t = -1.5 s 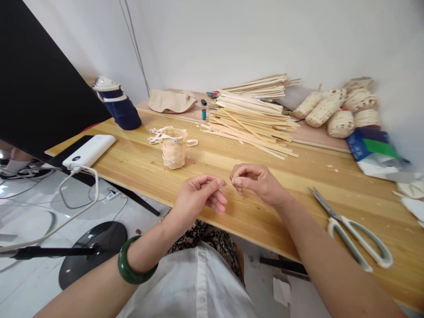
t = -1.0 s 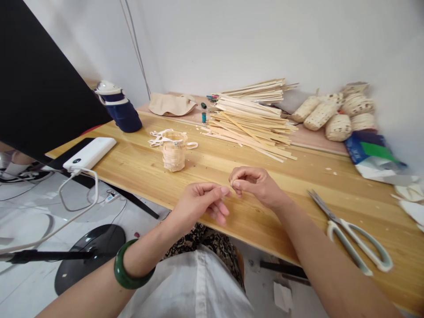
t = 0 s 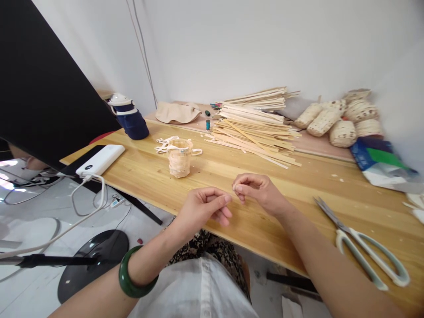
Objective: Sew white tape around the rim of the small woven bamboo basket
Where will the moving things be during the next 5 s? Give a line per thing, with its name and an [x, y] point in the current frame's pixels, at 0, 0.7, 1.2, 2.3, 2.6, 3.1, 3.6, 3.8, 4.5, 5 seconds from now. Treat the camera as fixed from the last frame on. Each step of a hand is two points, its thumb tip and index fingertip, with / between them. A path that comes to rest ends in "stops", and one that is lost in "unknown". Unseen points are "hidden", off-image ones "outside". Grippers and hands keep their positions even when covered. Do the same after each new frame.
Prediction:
sewing needle with thread: [233, 190] [231, 191] [230, 190] [234, 184] [237, 178] [225, 186] [226, 187] [227, 187] [275, 158] hidden
left hand: [237, 197]/[231, 203] [236, 192]/[231, 201] [236, 192]/[231, 201] [236, 195]/[231, 202] [234, 194]/[228, 201] [229, 188]/[224, 195] [235, 191]/[229, 199] [236, 192]/[230, 201] [173, 183]/[173, 186] [131, 174]/[140, 173]
right hand: [234, 187]/[235, 190] [230, 188]/[232, 193] [229, 190]/[232, 192] [233, 185]/[236, 188] [239, 177]/[236, 184] [229, 188]/[220, 189] [228, 190]/[222, 191] [228, 190]/[225, 193] [274, 156]/[277, 159] unknown

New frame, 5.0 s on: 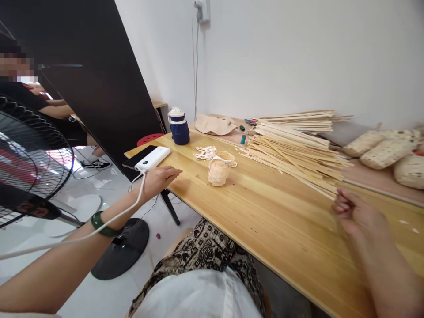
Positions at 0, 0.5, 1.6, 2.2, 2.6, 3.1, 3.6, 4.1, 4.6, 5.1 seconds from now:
sewing needle with thread: hidden hidden [279, 199] [277, 201] [279, 194] [271, 206] [269, 210] [268, 213] [268, 204] [265, 206]
left hand: [178, 174]/[183, 175] [181, 176]/[181, 174] [280, 200]/[282, 205] [281, 202]/[275, 209] [269, 202]/[265, 208] [266, 206]/[266, 213] [267, 210]/[262, 218] [268, 211]/[260, 218] [271, 214]/[275, 217] [260, 206]/[260, 212]

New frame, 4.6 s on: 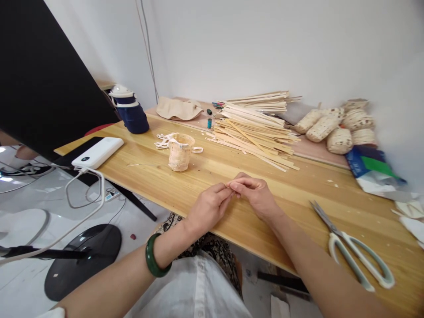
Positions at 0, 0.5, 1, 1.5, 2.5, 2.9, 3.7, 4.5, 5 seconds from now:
sewing needle with thread: [229, 185] [227, 187] [228, 187] [224, 192] [275, 176] [294, 177] [202, 156] [200, 149] [203, 157]
left hand: [232, 194]/[237, 196] [222, 188]/[224, 194] [222, 188]/[225, 193] [215, 193]/[220, 198] [177, 177]/[182, 176] [138, 166]/[147, 163] [194, 166]/[204, 162] [186, 157]/[198, 158] [201, 174]/[211, 169]
right hand: [231, 184]/[228, 189] [229, 188]/[231, 194] [231, 188]/[238, 192] [229, 190]/[236, 193] [282, 167]/[282, 161] [302, 169]/[307, 163] [205, 159]/[197, 164] [208, 151]/[207, 162] [200, 152]/[202, 160]

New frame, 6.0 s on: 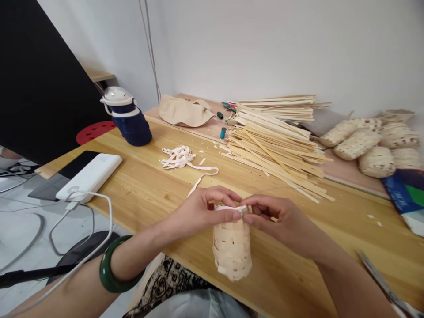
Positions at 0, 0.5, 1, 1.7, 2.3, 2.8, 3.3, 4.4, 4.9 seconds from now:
small woven bamboo basket: [232, 241] [230, 265] [231, 271] [232, 273] [237, 281] [236, 278] [233, 286] outside outside
sewing needle with thread: [250, 205] [248, 226] [244, 228] [246, 231] [246, 233] [245, 232] [245, 240] outside outside
left hand: [241, 215]/[240, 216] [223, 238]/[234, 229] [214, 228]/[229, 225] [210, 223]/[231, 231] [232, 235]/[227, 246] [234, 235]/[233, 239] [230, 250]/[230, 250] outside outside
right hand: [242, 217]/[237, 215] [241, 239]/[245, 241] [240, 238]/[245, 244] [241, 238]/[243, 245] [242, 244]/[243, 247] [242, 242]/[242, 246] [241, 250]/[243, 254] outside outside

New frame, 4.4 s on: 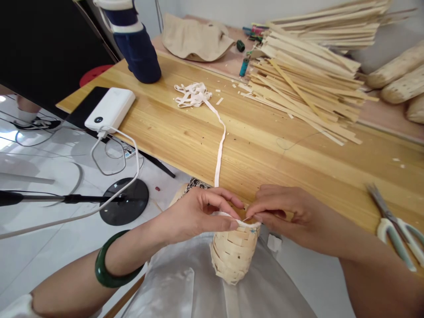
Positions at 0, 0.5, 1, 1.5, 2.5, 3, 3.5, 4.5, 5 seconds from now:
small woven bamboo basket: [234, 249] [235, 258] [234, 253] [235, 247] [218, 155] [201, 139] [245, 225] [246, 187] [246, 187]
white fabric tape: [205, 102] [205, 106] [205, 108] [209, 103] [196, 93] [184, 85] [206, 105] [212, 91] [213, 92]
sewing needle with thread: [246, 219] [243, 230] [245, 225] [252, 215] hidden hidden hidden hidden hidden
left hand: [241, 228]/[244, 226] [242, 240]/[247, 237] [244, 234]/[247, 232] [247, 216]/[243, 218] [217, 131]/[214, 139] [200, 114]/[199, 121] [257, 197]/[253, 202] [241, 153]/[250, 158] [231, 156]/[250, 160]
right hand: [253, 215]/[245, 225] [245, 232]/[244, 242] [246, 225]/[248, 231] [252, 217]/[242, 201] unknown

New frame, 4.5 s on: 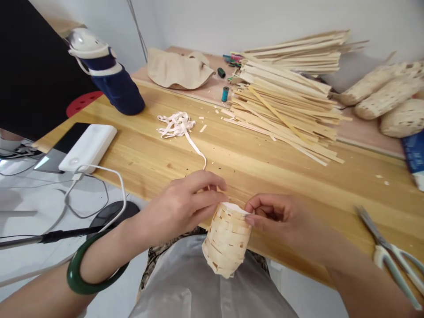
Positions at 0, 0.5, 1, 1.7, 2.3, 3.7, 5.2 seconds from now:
small woven bamboo basket: [227, 238] [227, 240] [232, 254] [229, 262] [224, 255] [226, 229] [219, 204]
sewing needle with thread: hidden hidden hidden hidden hidden [252, 207] [239, 211]
left hand: [219, 201]/[230, 203] [209, 203]/[228, 208] [208, 223]/[223, 230] [227, 242]/[239, 242] [229, 235]/[228, 241] [229, 212]/[226, 217] [226, 215]/[240, 219]
right hand: [243, 216]/[245, 225] [242, 217]/[243, 227] [242, 233]/[243, 243] [239, 243]/[243, 255] [238, 236]/[240, 248] [253, 219]/[242, 217] [248, 219]/[241, 220]

